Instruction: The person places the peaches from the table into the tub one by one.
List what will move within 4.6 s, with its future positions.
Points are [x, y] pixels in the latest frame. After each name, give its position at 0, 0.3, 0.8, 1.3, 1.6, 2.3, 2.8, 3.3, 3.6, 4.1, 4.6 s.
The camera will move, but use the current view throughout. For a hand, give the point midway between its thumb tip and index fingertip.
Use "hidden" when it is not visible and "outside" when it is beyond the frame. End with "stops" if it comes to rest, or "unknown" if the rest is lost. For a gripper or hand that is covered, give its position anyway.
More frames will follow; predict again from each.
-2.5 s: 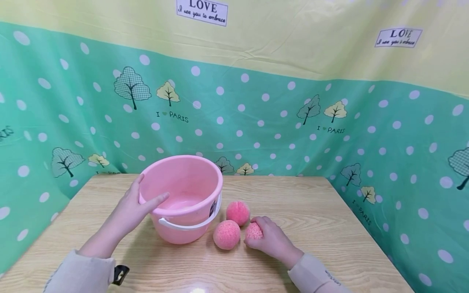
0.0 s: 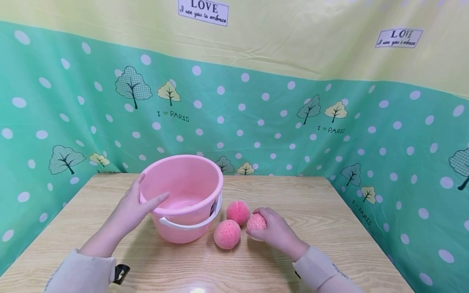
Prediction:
pale pink peach: [258, 226] [258, 224] [257, 222] [256, 220] [256, 217] [255, 216] [255, 216] [255, 216] [255, 215] [256, 212] [256, 209]
right hand: [247, 224] [247, 222] [245, 222] [244, 219] [245, 217] [244, 214] [244, 214] [244, 215] [244, 213] [244, 210] [244, 207]

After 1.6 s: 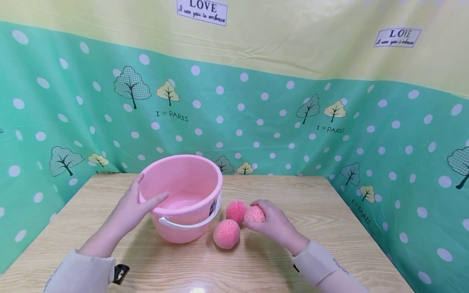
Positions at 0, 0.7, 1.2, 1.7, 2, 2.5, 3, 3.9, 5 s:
pale pink peach: [256, 217] [255, 216] [255, 216] [255, 216] [255, 215] [255, 212] [256, 209] [257, 200] [255, 195]
right hand: [244, 217] [244, 214] [244, 214] [244, 214] [244, 213] [244, 210] [244, 207] [244, 198] [242, 193]

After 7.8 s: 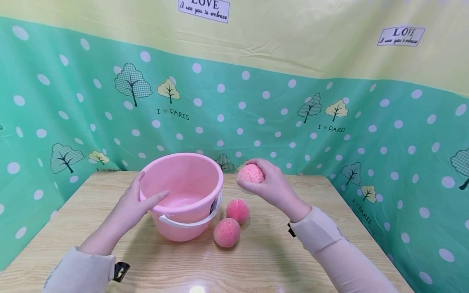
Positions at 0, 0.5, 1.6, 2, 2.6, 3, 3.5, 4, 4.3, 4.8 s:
pale pink peach: [251, 176] [246, 176] [239, 175] [235, 175] [230, 175] [226, 174] [223, 173] [219, 174] [217, 173] [212, 172]
right hand: [239, 175] [234, 174] [227, 173] [223, 173] [218, 172] [214, 171] [211, 170] [207, 171] [205, 171] [199, 170]

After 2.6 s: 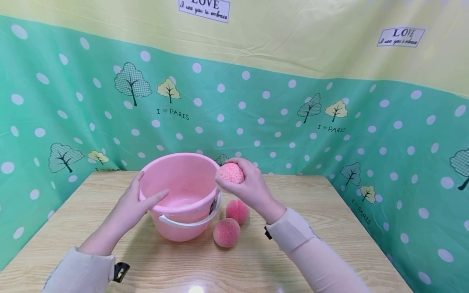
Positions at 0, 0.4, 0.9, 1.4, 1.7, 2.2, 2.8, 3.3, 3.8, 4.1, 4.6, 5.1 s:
pale pink peach: [230, 175] [227, 174] [223, 173] [218, 174] [217, 174] [211, 172] [206, 171] [202, 170] [199, 170] [196, 170] [193, 170] [188, 169]
right hand: [218, 172] [214, 172] [211, 170] [207, 171] [205, 171] [199, 170] [194, 169] [190, 168] [186, 168] [184, 168] [182, 167] [177, 169]

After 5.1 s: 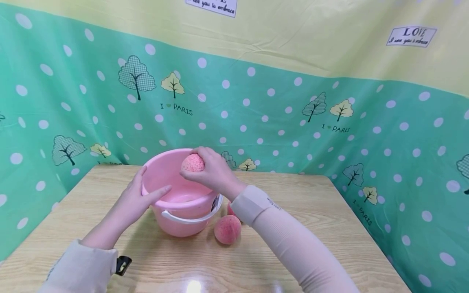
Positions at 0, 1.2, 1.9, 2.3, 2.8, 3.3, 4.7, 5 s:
pale pink peach: [193, 166] [186, 167] [186, 169] [183, 194] stops
right hand: [181, 165] [173, 165] [173, 167] [175, 165] [175, 163] [182, 160] [198, 164] [203, 167]

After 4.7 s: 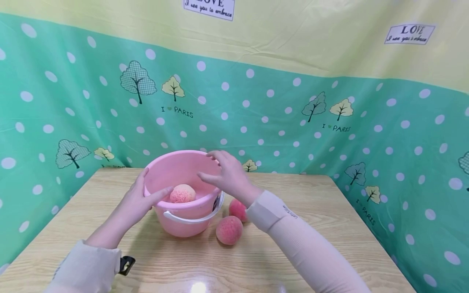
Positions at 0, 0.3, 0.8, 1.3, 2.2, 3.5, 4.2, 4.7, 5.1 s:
right hand: [198, 165] [203, 167] [209, 170] [216, 173] [224, 178] [228, 188] [231, 193] [231, 196] [232, 197]

